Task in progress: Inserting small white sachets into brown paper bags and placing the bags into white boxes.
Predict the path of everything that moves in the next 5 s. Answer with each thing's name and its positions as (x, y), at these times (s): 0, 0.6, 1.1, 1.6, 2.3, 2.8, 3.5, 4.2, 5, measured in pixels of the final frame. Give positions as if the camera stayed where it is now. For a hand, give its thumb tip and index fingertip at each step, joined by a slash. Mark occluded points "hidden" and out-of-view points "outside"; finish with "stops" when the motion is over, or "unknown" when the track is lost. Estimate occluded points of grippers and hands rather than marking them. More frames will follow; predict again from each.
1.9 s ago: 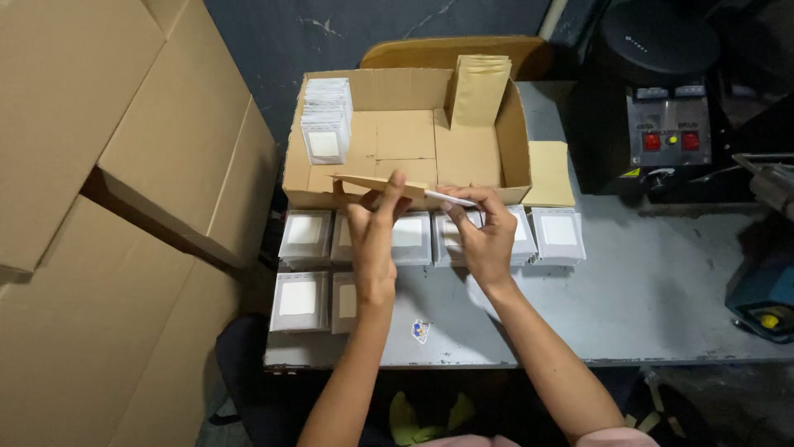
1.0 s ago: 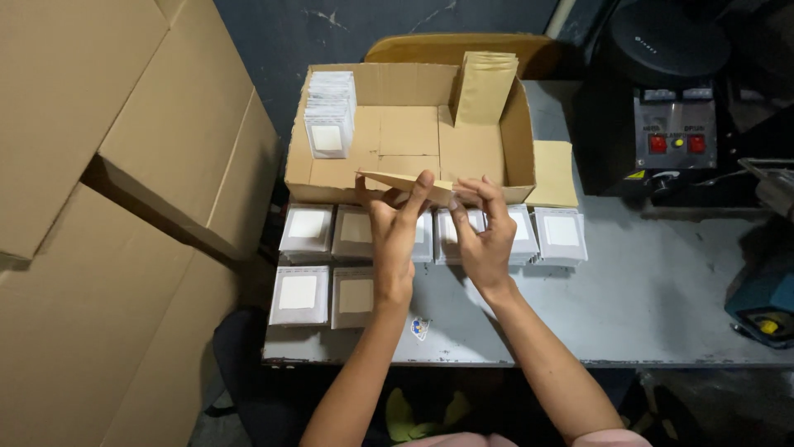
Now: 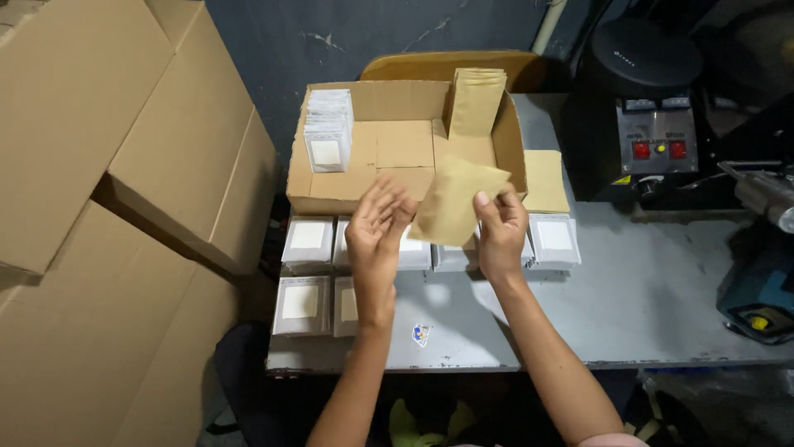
brown paper bag: (457, 201) (410, 200) (431, 182) (472, 159) (481, 124) (482, 117) (480, 111) stops
brown paper bag: (545, 180) (545, 180) (545, 180) (545, 180) (545, 180) (545, 180) (545, 180) (545, 180) (595, 140)
left hand: (416, 203)/(388, 175) (385, 178)/(383, 174) (407, 153)/(407, 151) (454, 136)/(449, 134) (460, 124)/(461, 111) (461, 118)/(464, 96) (459, 120)/(452, 86) (481, 118)/(460, 81) (497, 176)/(484, 147)
right hand: (482, 197)/(483, 190) (431, 231)/(434, 207) (448, 223)/(453, 194) (497, 158)/(503, 154) (512, 122)/(513, 119) (507, 110)/(507, 107) (519, 112)/(524, 89) (537, 195)/(575, 157) (597, 164)/(614, 159)

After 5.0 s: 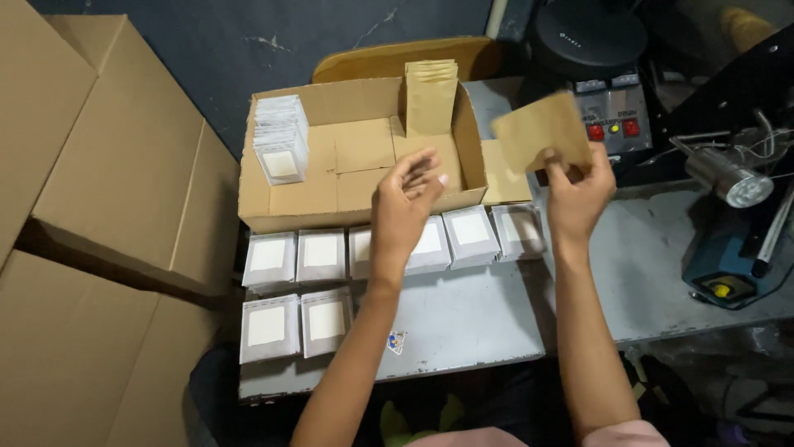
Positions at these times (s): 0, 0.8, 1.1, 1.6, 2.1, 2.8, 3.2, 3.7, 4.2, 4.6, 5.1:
brown paper bag: (542, 133) (428, 240) (408, 250) (395, 292) (416, 286) (402, 263) (392, 270) (390, 277) (379, 280) (385, 275) (388, 281)
left hand: (445, 181)/(431, 151) (369, 234)/(374, 219) (389, 256)/(374, 230) (344, 276)/(377, 217) (407, 274)/(402, 273) (374, 267)/(348, 241) (381, 274)/(360, 252) (367, 269)/(354, 257) (363, 275)/(355, 267) (376, 278)/(365, 276) (367, 275)/(364, 270)
right hand: (550, 155)/(566, 149) (478, 240)/(488, 241) (484, 246)/(475, 243) (445, 283)/(443, 254) (461, 278)/(473, 262) (482, 264)/(491, 233) (457, 270)/(480, 244) (444, 282)/(464, 271) (437, 279)/(443, 267) (444, 268)/(453, 274) (447, 282)/(440, 275)

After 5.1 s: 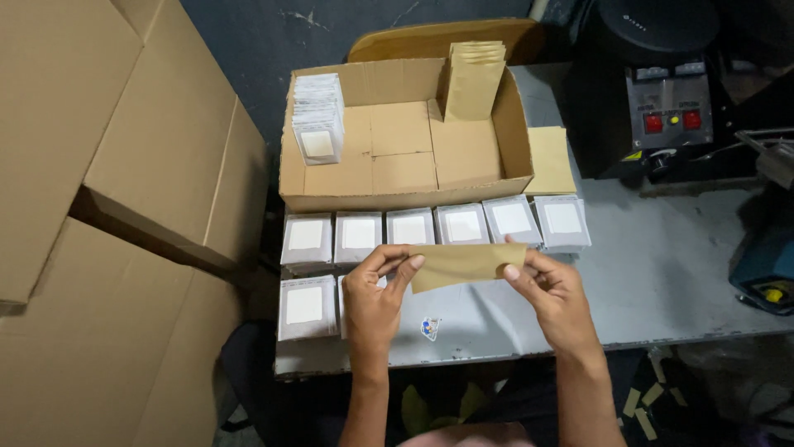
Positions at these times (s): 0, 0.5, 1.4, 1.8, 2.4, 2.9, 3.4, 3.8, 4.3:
brown paper bag: (466, 264) (476, 266) (427, 309) (403, 279) (335, 281) (270, 274) (274, 272) (297, 257) (343, 249)
white sachet: (344, 307) (344, 307) (344, 307) (344, 307) (344, 307) (344, 307) (351, 300) (424, 253) (418, 260)
left hand: (422, 258)/(419, 253) (431, 287)/(420, 254) (372, 322)/(367, 308) (340, 307)/(318, 264) (347, 288)/(295, 243) (278, 271)/(226, 250) (277, 267)/(231, 248) (289, 248)/(256, 238) (319, 241)/(303, 233)
right hand: (503, 269)/(496, 262) (530, 261)/(510, 244) (467, 336)/(462, 292) (425, 347)/(428, 277) (357, 350)/(348, 302) (357, 335)/(342, 311) (363, 316)/(351, 309) (427, 265)/(440, 251) (408, 264)/(429, 261)

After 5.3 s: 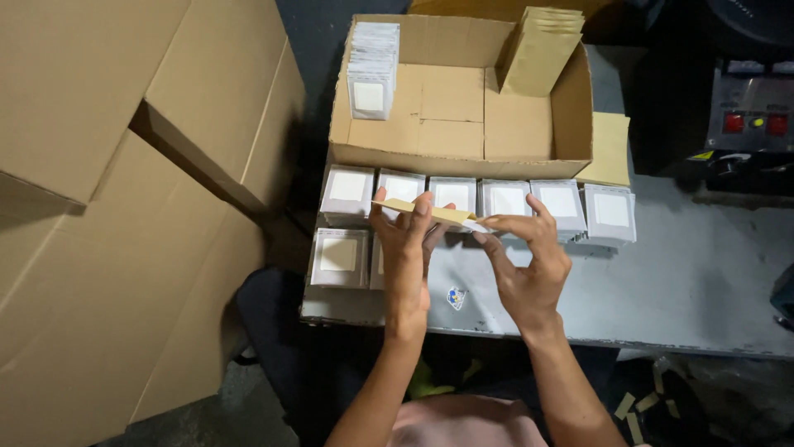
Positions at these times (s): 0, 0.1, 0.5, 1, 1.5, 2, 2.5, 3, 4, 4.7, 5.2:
brown paper bag: (426, 212) (426, 211) (433, 215) (450, 222) (495, 227) (477, 170) (587, 115) (582, 46) (552, 61) stops
left hand: (426, 201)/(382, 191) (426, 200)/(385, 188) (435, 203)/(390, 187) (412, 203)/(415, 192) (475, 217)/(460, 186) (437, 161)/(443, 162) (565, 97)/(558, 92) (564, 23)/(565, 20) (513, 59)/(513, 17) (525, 72)/(517, 46) (465, 158)/(447, 133)
right hand: (476, 229)/(489, 222) (478, 233)/(483, 224) (466, 240)/(474, 207) (482, 244)/(537, 216) (501, 211)/(515, 208) (504, 200)/(504, 175) (609, 129)/(617, 115) (625, 29)/(630, 24) (582, 47)/(587, 43) (597, 147)/(623, 116) (606, 147)/(647, 113)

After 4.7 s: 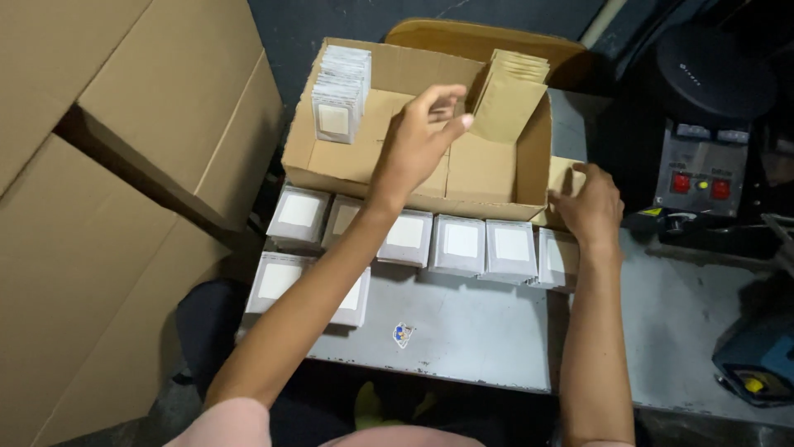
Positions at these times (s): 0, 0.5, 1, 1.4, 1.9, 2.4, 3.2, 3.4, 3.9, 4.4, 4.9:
brown paper bag: (564, 184) (555, 192) (427, 174) (330, 228) (359, 236) (369, 228) (362, 236) (384, 231) (373, 223) (368, 216) (368, 223)
left hand: (469, 120)/(464, 93) (390, 205)/(379, 175) (411, 241)/(388, 200) (370, 223)/(367, 226) (350, 204)/(362, 185) (383, 228)/(365, 192) (388, 228)/(384, 230) (380, 224)/(393, 223) (360, 226)/(309, 191) (360, 223)/(346, 213) (359, 221)/(354, 218)
right hand: (550, 195)/(576, 167) (557, 196)/(596, 167) (528, 165)/(555, 162) (455, 200)/(464, 190) (466, 216)/(471, 221) (459, 215)/(487, 178) (470, 224)/(464, 210) (463, 230)/(474, 216) (488, 216)/(467, 199) (442, 225)/(463, 203) (441, 226)/(467, 213)

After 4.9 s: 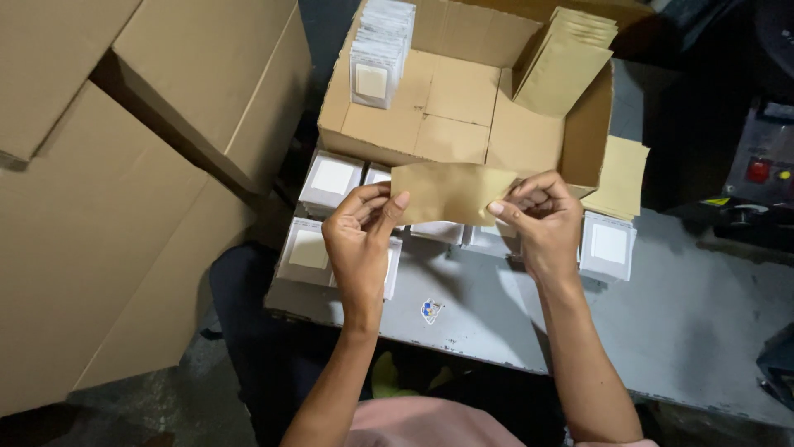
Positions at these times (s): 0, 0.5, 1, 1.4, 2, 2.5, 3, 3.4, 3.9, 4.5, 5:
brown paper bag: (453, 195) (454, 195) (455, 193) (447, 198) (456, 208) (444, 223) (440, 210) (345, 236) (278, 217) (272, 217) (303, 212)
white sachet: (393, 267) (393, 267) (393, 267) (393, 267) (393, 267) (393, 267) (393, 267) (393, 267) (393, 267) (419, 263) (480, 195)
left hand: (406, 192)/(399, 189) (408, 196)/(401, 191) (406, 203)/(402, 198) (390, 204)/(388, 201) (396, 207)/(395, 200) (382, 212)/(387, 206) (367, 242)/(369, 220) (342, 253)/(285, 181) (272, 214)/(231, 177) (247, 211)/(239, 183) (247, 206)/(273, 190)
right hand: (488, 203)/(519, 190) (493, 203)/(502, 193) (496, 208)/(503, 189) (490, 218)/(491, 205) (492, 215)/(479, 196) (491, 224)/(475, 209) (503, 216)/(491, 220) (374, 288)/(370, 258) (352, 302)/(354, 279) (381, 287)/(382, 280) (423, 220)/(448, 209)

